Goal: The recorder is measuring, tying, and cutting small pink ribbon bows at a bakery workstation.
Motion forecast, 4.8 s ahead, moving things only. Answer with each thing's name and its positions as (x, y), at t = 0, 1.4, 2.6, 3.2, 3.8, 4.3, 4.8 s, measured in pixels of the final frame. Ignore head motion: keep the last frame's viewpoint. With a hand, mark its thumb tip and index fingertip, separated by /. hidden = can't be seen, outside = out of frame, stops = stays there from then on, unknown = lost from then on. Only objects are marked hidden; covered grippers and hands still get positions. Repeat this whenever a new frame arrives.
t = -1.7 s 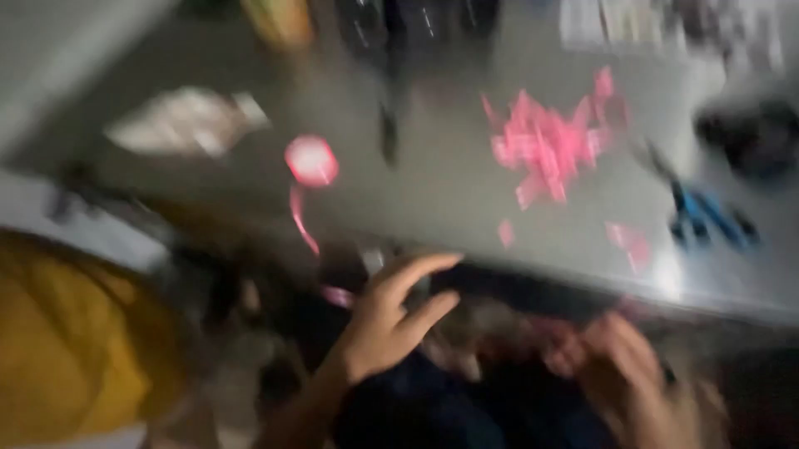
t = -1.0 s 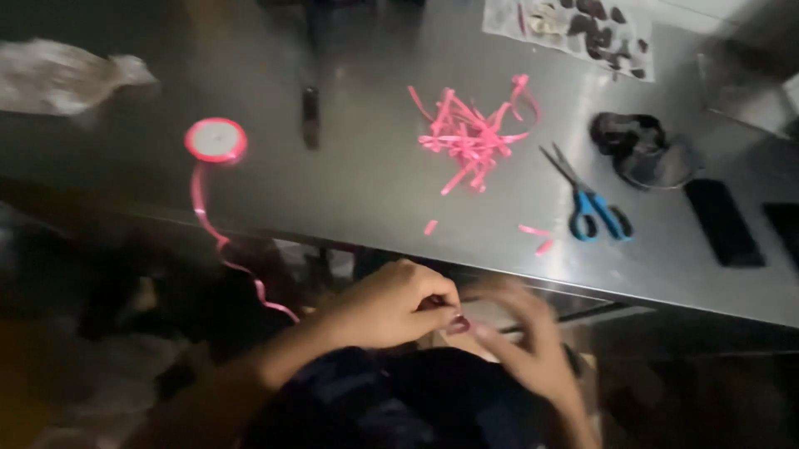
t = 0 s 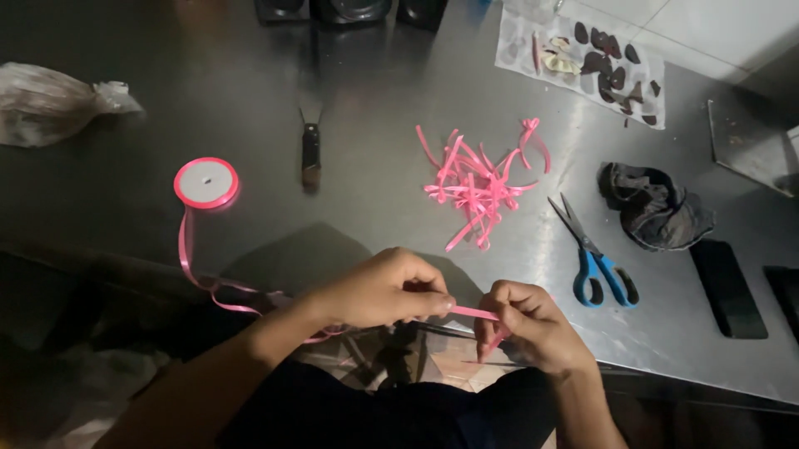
pink ribbon length with bow end: (472, 313) (456, 280) (453, 307) (446, 303) (432, 304) (433, 311) (439, 325)
left hand: (449, 308)/(440, 317) (415, 268)/(429, 267) (444, 310)/(445, 306) (441, 298)/(451, 279) (428, 293)/(436, 286) (416, 280)/(419, 252) (433, 274)/(416, 252)
right hand: (502, 309)/(499, 322) (510, 285)/(494, 288) (462, 306)/(458, 303) (443, 311)/(439, 308) (447, 314)/(448, 312) (429, 355)/(433, 349) (433, 382)/(440, 382)

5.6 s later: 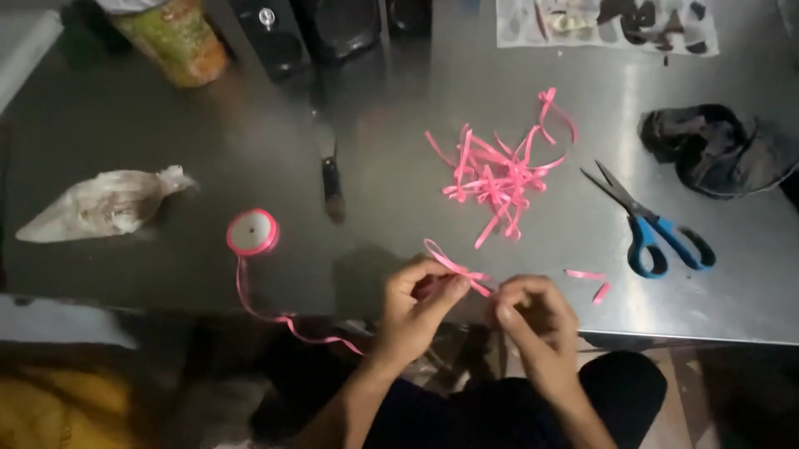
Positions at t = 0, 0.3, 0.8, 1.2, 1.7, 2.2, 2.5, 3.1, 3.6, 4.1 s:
pink ribbon length with bow end: (466, 273) (462, 277) (458, 256) (457, 276) (481, 288) (486, 282) (478, 278) (475, 269) (488, 260) (483, 264)
left hand: (462, 290)/(463, 288) (464, 285)/(465, 289) (456, 263)/(454, 266) (446, 273)/(449, 279) (465, 292)/(472, 292) (467, 294)/(473, 284) (458, 297)/(463, 284) (456, 282)/(455, 270) (461, 281)/(461, 277) (458, 285)/(459, 276)
right hand: (498, 320)/(500, 310) (472, 312)/(466, 300) (461, 320)/(458, 325) (465, 338)/(461, 330) (491, 305)/(489, 287) (490, 290)/(492, 274) (482, 298)/(472, 275) (471, 281)/(467, 274) (492, 265)/(478, 256) (480, 274)/(465, 258)

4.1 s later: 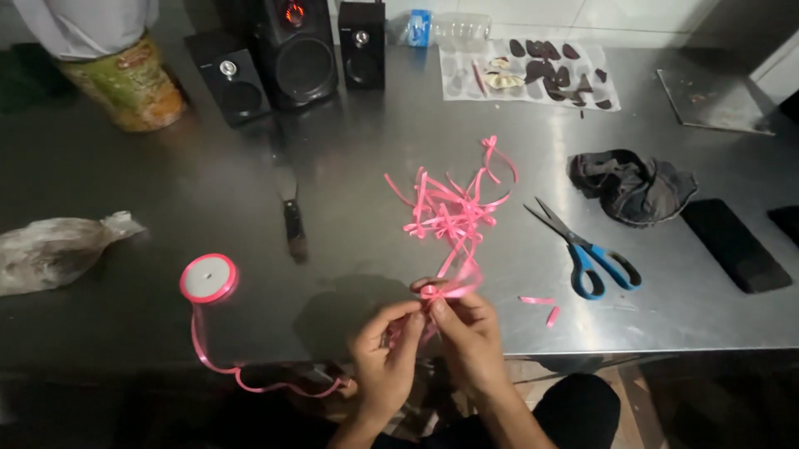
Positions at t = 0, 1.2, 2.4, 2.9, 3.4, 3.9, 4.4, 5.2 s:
pink ribbon length with bow end: (439, 293) (453, 282) (425, 304) (428, 303) (424, 301) (427, 306) (428, 293) (428, 293)
left hand: (417, 316)/(418, 307) (398, 359)/(397, 355) (428, 307)/(428, 299) (422, 312)/(422, 304) (418, 307)/(397, 274) (425, 313)/(408, 279) (424, 301)/(403, 267) (416, 290)/(425, 284)
right hand: (437, 302)/(422, 289) (455, 288)/(444, 283) (443, 311)/(450, 302) (449, 301)/(447, 300) (442, 303)/(438, 295) (452, 297)/(452, 317) (467, 308)/(443, 289) (441, 300)/(441, 291)

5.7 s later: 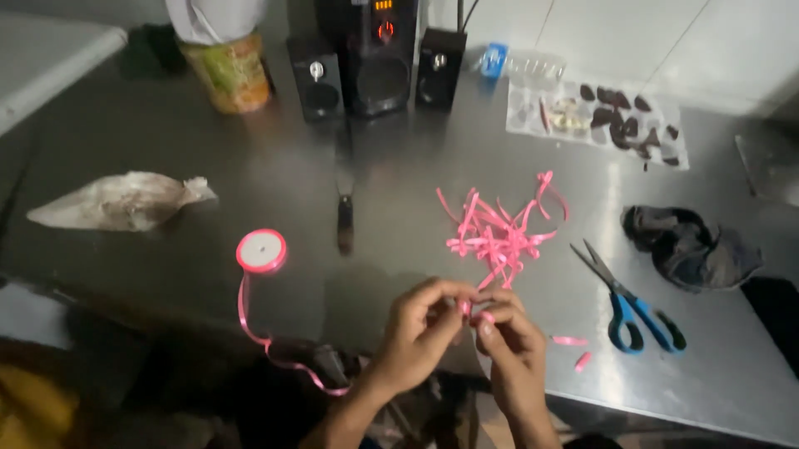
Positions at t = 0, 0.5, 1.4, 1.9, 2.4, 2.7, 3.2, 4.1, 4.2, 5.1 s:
pink ribbon length with bow end: (473, 313) (464, 315) (455, 299) (463, 297) (484, 311) (498, 311) (509, 307) (496, 317) (497, 317) (497, 340)
left hand: (463, 310)/(467, 306) (448, 306)/(457, 293) (450, 303)/(430, 247) (459, 302)/(412, 237) (478, 318)/(439, 239) (476, 312)/(444, 248) (482, 326)/(456, 278) (485, 310)/(489, 305) (482, 311)/(485, 304) (493, 324)/(490, 329)
right hand: (484, 323)/(477, 326) (494, 336)/(492, 353) (482, 314)/(477, 285) (478, 324)/(491, 295) (493, 318)/(491, 307) (499, 319)/(497, 302) (510, 316)/(503, 313) (498, 332)/(511, 305) (506, 324)/(506, 316) (498, 341)/(504, 330)

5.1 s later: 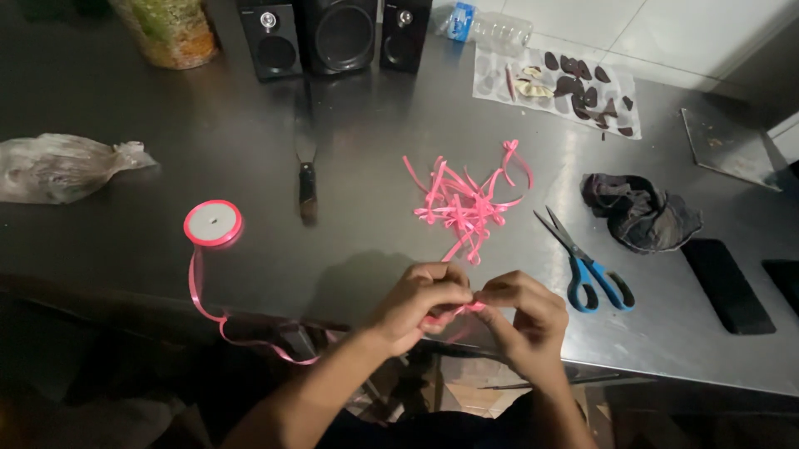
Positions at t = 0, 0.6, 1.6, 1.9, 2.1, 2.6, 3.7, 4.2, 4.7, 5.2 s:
pink ribbon length with bow end: (469, 307) (506, 273) (442, 257) (442, 257) (445, 263) (454, 280) (435, 287) (420, 292) (430, 279) (426, 275)
blue-handled scissors: (581, 259) (581, 259) (585, 271) (593, 284) (671, 289) (465, 417) (421, 359) (402, 361) (415, 349) (414, 349)
left hand: (465, 291)/(462, 296) (454, 297)/(458, 304) (422, 283)/(421, 290) (416, 286)/(420, 290) (422, 290)/(425, 298) (437, 311)/(432, 314) (396, 311)/(396, 325) (385, 308)/(382, 322) (388, 302)/(391, 314) (387, 307)/(393, 315)
right hand: (470, 308)/(476, 297) (527, 264)/(532, 265) (595, 297)/(604, 265) (621, 321)/(610, 281) (658, 327)/(663, 303) (487, 439)/(470, 415) (419, 409)/(419, 364) (410, 404)/(403, 369) (411, 396)/(416, 351) (411, 395)/(417, 355)

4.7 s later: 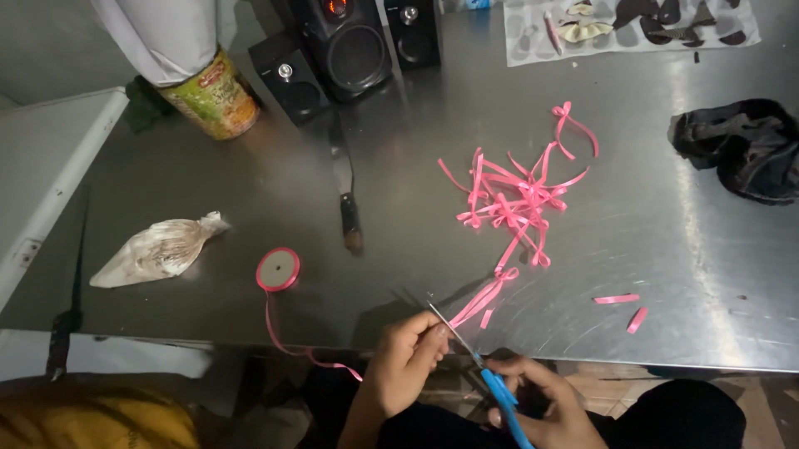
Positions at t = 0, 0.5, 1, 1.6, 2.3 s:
pink ribbon length with bow end: (484, 296) (481, 292) (462, 298) (475, 304) (506, 329)
left hand: (442, 327)/(449, 338) (444, 331)/(452, 338) (443, 332)/(448, 345) (449, 339)/(467, 332) (471, 344)/(470, 355)
right hand: (491, 419)/(489, 369) (491, 417)/(492, 374) (498, 422)/(485, 384) (517, 438)/(488, 406) (534, 429)/(500, 391)

